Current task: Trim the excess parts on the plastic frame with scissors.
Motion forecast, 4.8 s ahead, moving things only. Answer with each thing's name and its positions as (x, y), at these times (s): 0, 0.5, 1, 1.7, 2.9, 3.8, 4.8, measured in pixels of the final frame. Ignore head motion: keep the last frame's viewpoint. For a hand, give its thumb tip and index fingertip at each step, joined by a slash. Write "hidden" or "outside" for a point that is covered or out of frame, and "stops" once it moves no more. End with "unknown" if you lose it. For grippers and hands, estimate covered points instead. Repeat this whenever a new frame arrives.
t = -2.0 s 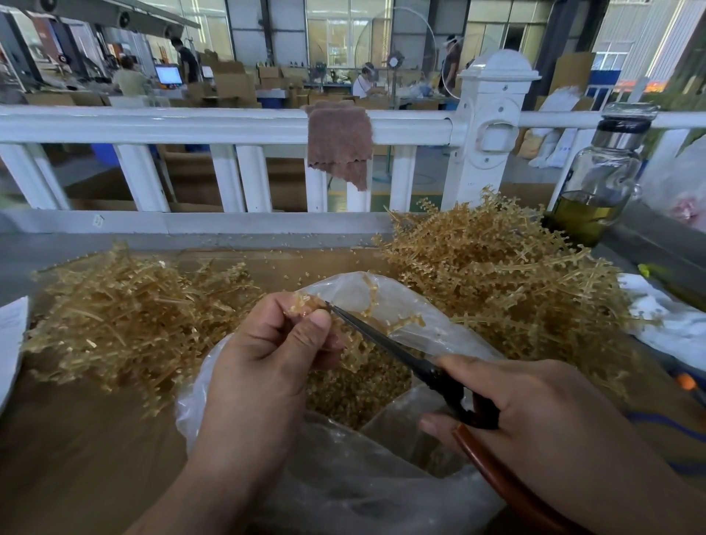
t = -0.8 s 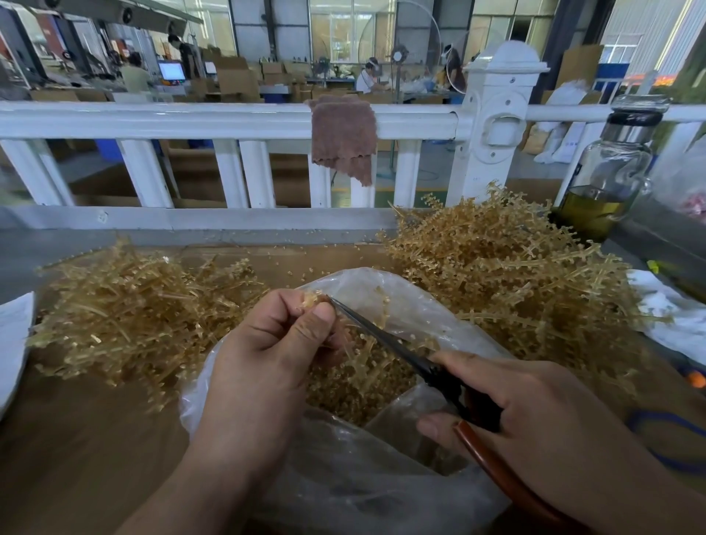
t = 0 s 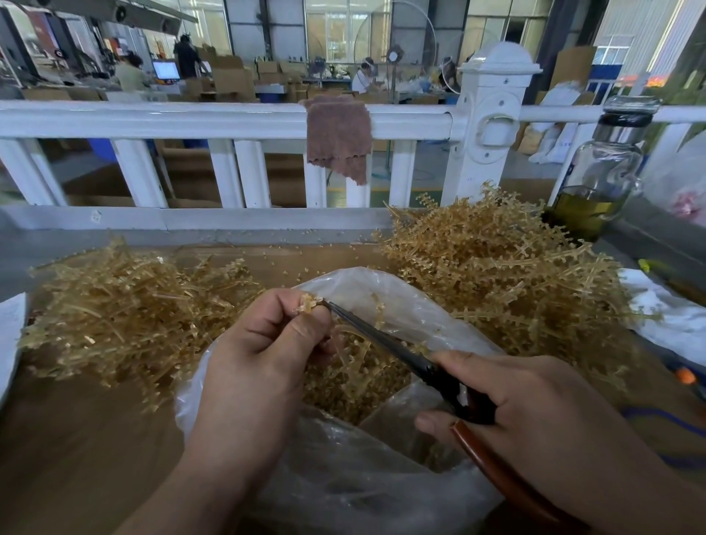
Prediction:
red-handled scissors: (447, 387) (443, 389) (439, 383) (435, 384) (435, 388) (435, 387) (465, 282)
amber plastic frame: (316, 307) (313, 305) (322, 326) (328, 327) (333, 334) (330, 338) (384, 312)
left hand: (320, 312)/(329, 329) (319, 311)/(324, 322) (308, 300)/(326, 309) (313, 304)/(320, 312) (315, 309)/(325, 324) (312, 301)/(319, 322) (387, 336)/(379, 332)
right hand: (423, 417)/(428, 366) (415, 426)/(422, 381) (415, 416)/(426, 385) (404, 427)/(405, 372) (400, 418)/(420, 352) (408, 425)/(408, 360) (411, 287)/(430, 241)

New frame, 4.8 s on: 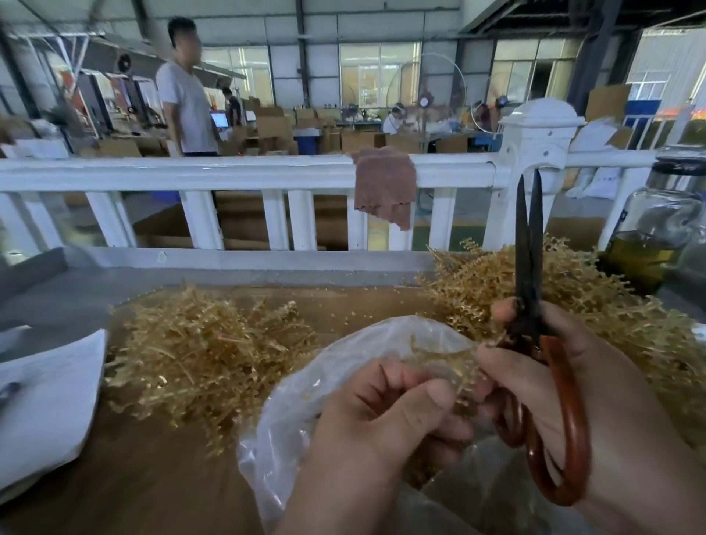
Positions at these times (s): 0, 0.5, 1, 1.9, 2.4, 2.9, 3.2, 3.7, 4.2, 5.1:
red-handled scissors: (534, 344) (538, 357) (543, 373) (539, 412) (516, 436) (504, 438) (500, 437) (499, 434) (499, 434) (495, 444)
amber plastic frame: (455, 373) (432, 344) (376, 328) (317, 339) (296, 334) (310, 335) (309, 333) (310, 332) (315, 332) (319, 335)
left hand: (468, 403)/(455, 396) (484, 437)/(484, 423) (452, 423)/(428, 383) (383, 354)/(383, 350) (353, 342)/(344, 349) (361, 349)/(356, 357) (359, 347)/(357, 356) (360, 344)/(360, 354) (361, 347)/(363, 359) (363, 357)/(360, 364)

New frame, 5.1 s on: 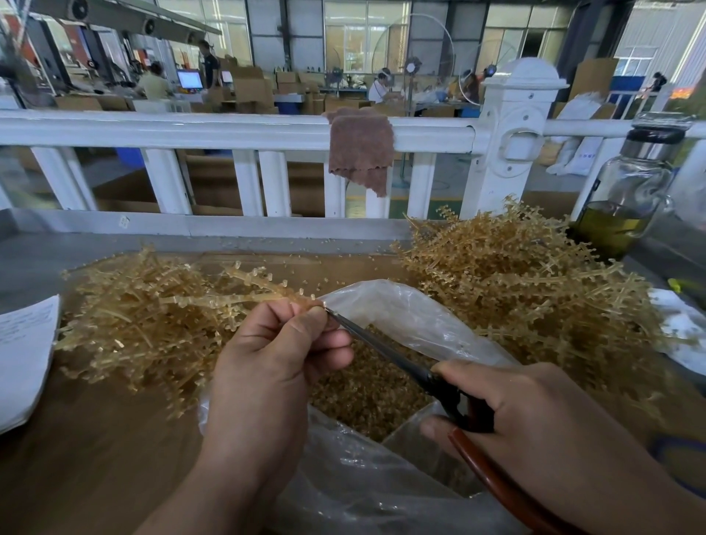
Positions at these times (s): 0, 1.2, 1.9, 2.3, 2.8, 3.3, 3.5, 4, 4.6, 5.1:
red-handled scissors: (450, 398) (449, 388) (448, 396) (448, 397) (462, 388) (455, 389) (453, 387) (462, 389) (464, 384) (458, 384)
amber plastic frame: (276, 293) (277, 289) (280, 294) (280, 295) (279, 288) (282, 284) (280, 285) (287, 286) stops
left hand: (322, 316)/(318, 323) (329, 310)/(328, 320) (328, 317)/(328, 325) (329, 319)/(329, 325) (330, 314)/(321, 323) (323, 303)/(330, 311) (327, 306)/(331, 313) (336, 310)/(337, 317) (344, 311)/(345, 318) (339, 310)/(339, 313)
right hand: (415, 431)/(430, 411) (417, 421)/(431, 398) (425, 415)/(441, 411) (424, 416)/(444, 416) (427, 409)/(410, 354) (427, 435)/(418, 358) (424, 429)/(416, 364) (428, 433)/(419, 362) (444, 416)/(432, 336) (428, 420)/(427, 338)

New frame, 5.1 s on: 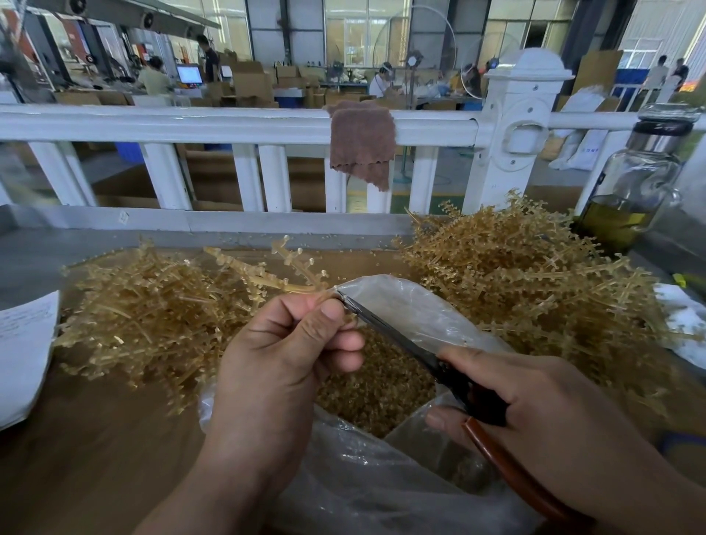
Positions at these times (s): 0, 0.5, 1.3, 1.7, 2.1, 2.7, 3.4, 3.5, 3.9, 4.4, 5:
red-handled scissors: (462, 386) (461, 388) (459, 394) (455, 399) (453, 392) (453, 390) (451, 390) (450, 390) (456, 395) (466, 410) (475, 389)
amber plastic frame: (287, 283) (287, 285) (286, 285) (283, 284) (283, 281) (288, 288) (289, 290) (289, 290) (294, 294) (305, 307) (319, 309)
left hand: (341, 310)/(341, 313) (341, 311)/(342, 314) (340, 315)/(339, 320) (315, 299)/(323, 314) (332, 302)/(322, 316) (328, 305)/(334, 322) (328, 304)/(340, 315) (332, 300)/(339, 317) (333, 311)/(343, 320) (338, 318)/(351, 333) (358, 332)/(365, 339)
right hand: (432, 423)/(431, 338) (428, 426)/(429, 388) (425, 424)/(439, 407) (427, 430)/(426, 395) (419, 429)/(421, 388) (426, 419)/(421, 376) (422, 422)/(427, 389) (422, 423)/(423, 385) (421, 422)/(463, 417) (427, 426)/(443, 415) (429, 404)/(425, 394)

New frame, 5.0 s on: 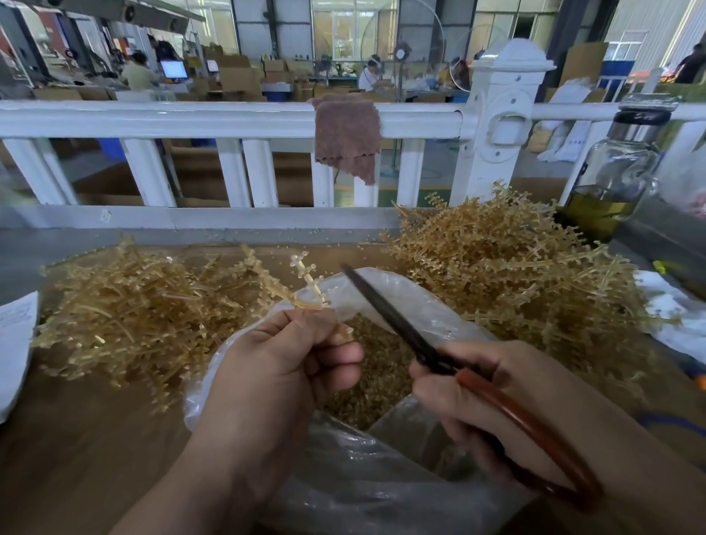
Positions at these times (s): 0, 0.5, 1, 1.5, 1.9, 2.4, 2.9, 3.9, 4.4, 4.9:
red-handled scissors: (455, 375) (428, 356) (431, 351) (440, 346) (450, 357) (472, 380) (467, 349) (469, 331) hidden hidden
amber plastic frame: (298, 300) (356, 335) (367, 341) (372, 327) (367, 336) (350, 332) (329, 330) (332, 323) hidden hidden
clear plastic bag of amber pieces: (356, 404) (356, 404) (356, 404) (356, 404) (356, 404) (356, 404) (356, 404) (355, 366) (350, 380) (350, 380)
left hand: (338, 322)/(345, 329) (375, 346)/(382, 383) (379, 344)/(362, 338) (407, 366)/(382, 368) (384, 349)/(371, 353) (350, 331)/(356, 344) (329, 317)/(329, 335) (335, 330)/(328, 330) unknown
right hand: (408, 391)/(406, 383) (370, 384)/(371, 381) (388, 399)/(383, 342) (393, 384)/(389, 322) (404, 369)/(398, 334) (431, 402)/(437, 390) (433, 362)/(438, 375) (426, 327)/(436, 342) unknown

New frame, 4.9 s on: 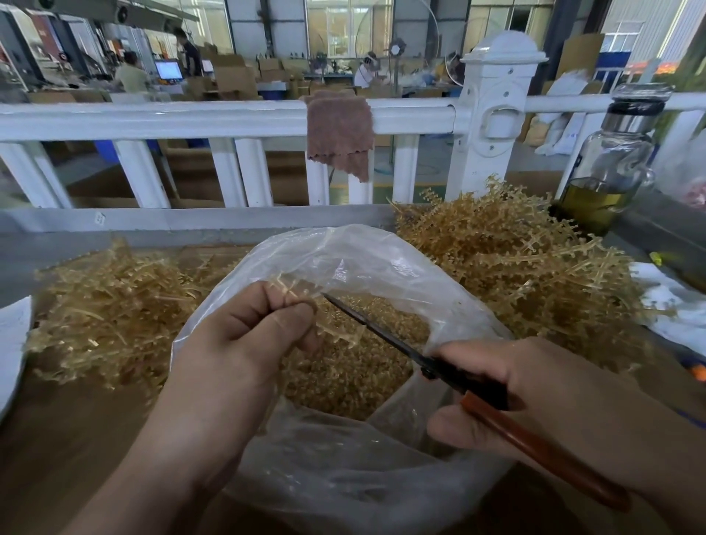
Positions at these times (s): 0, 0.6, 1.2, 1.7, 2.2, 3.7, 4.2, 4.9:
amber plastic frame: hidden (316, 305) (315, 306) (317, 308) (317, 309) (318, 310) (319, 310) (327, 318)

